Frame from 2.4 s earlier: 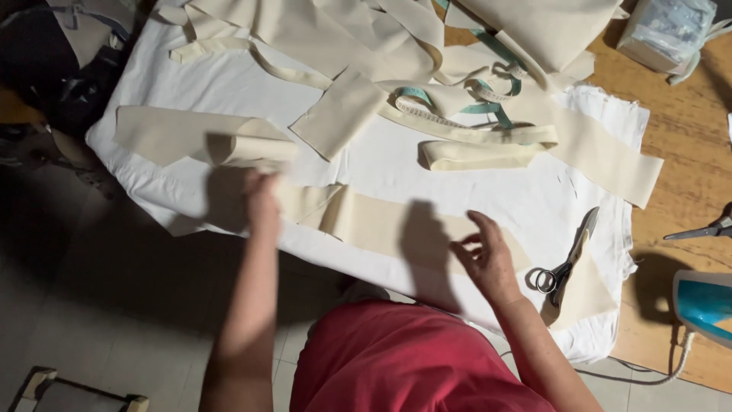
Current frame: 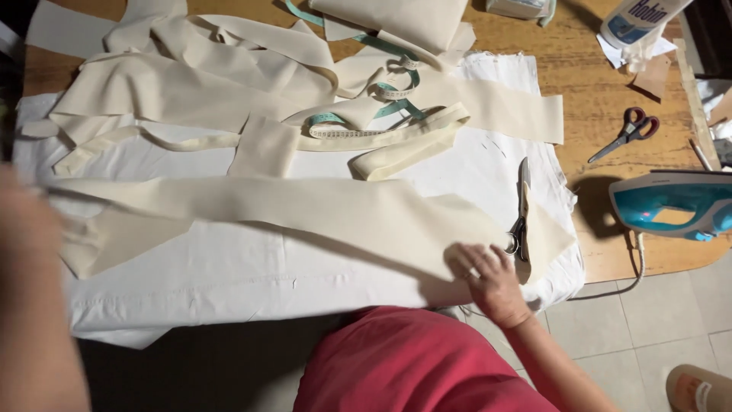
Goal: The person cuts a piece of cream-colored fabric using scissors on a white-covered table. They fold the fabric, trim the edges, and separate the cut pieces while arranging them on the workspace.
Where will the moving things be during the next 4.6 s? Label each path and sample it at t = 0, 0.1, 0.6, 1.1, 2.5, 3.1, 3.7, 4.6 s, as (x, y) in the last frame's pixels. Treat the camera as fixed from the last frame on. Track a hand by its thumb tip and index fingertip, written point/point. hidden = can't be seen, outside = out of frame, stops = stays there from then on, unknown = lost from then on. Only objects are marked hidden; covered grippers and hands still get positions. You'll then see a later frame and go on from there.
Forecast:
long cream fabric strip with pointed end: (292, 206) (295, 202) (314, 202) (307, 225) (305, 241) stops
left hand: (43, 203)/(14, 170) (156, 194)/(143, 197) (276, 208)/(285, 203) (191, 239)/(210, 245) (503, 275)/(509, 273) (527, 274)/(535, 263) (522, 273)/(529, 262) (534, 250)/(528, 248)
right hand: (469, 273)/(459, 267) (468, 285)/(452, 270) (485, 260)/(472, 254) (475, 259)/(470, 245) (535, 261)/(541, 261) (576, 242)/(585, 237) (568, 241)/(576, 240) (535, 262)/(542, 260)

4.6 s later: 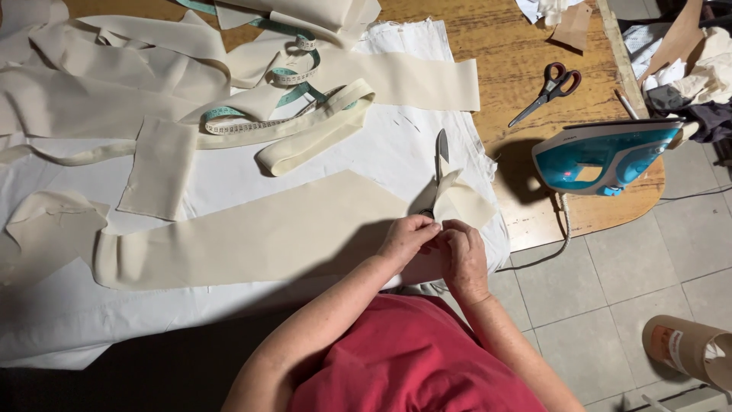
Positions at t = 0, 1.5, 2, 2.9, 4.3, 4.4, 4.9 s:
triangular cream fabric piece: (454, 201) (361, 243) (369, 216) stops
left hand: (444, 226)/(442, 225) (352, 252)/(350, 258) (357, 212)/(348, 207) (359, 189)/(347, 189) (354, 189)/(336, 174) (351, 189)/(336, 174) (373, 249)/(367, 210)
right hand: (440, 239)/(445, 237) (369, 244)/(372, 238) (376, 235)/(383, 239) (388, 227)/(393, 234) (382, 237)/(394, 239) stops

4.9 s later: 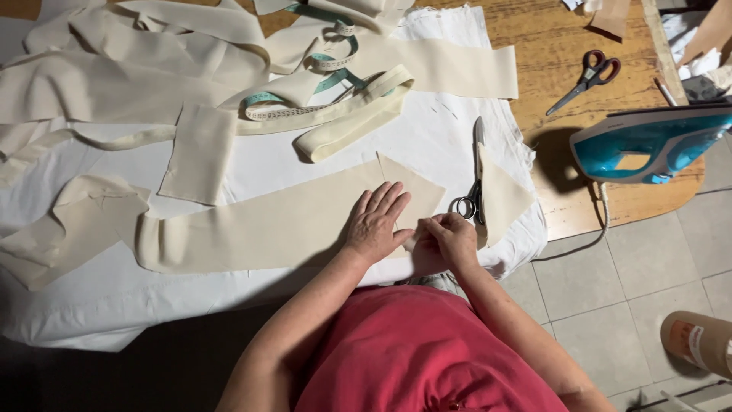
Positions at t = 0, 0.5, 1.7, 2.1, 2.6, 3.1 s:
left hand: (413, 232)/(407, 193) (405, 239)/(407, 197) (407, 250)/(399, 223) (405, 249)/(399, 223) (392, 225)/(389, 212) (390, 253)/(390, 222)
right hand: (424, 221)/(432, 221) (423, 250)/(417, 243) (427, 244)/(418, 225) (427, 240)/(416, 222) (426, 224)/(428, 208) (426, 198)/(434, 180)

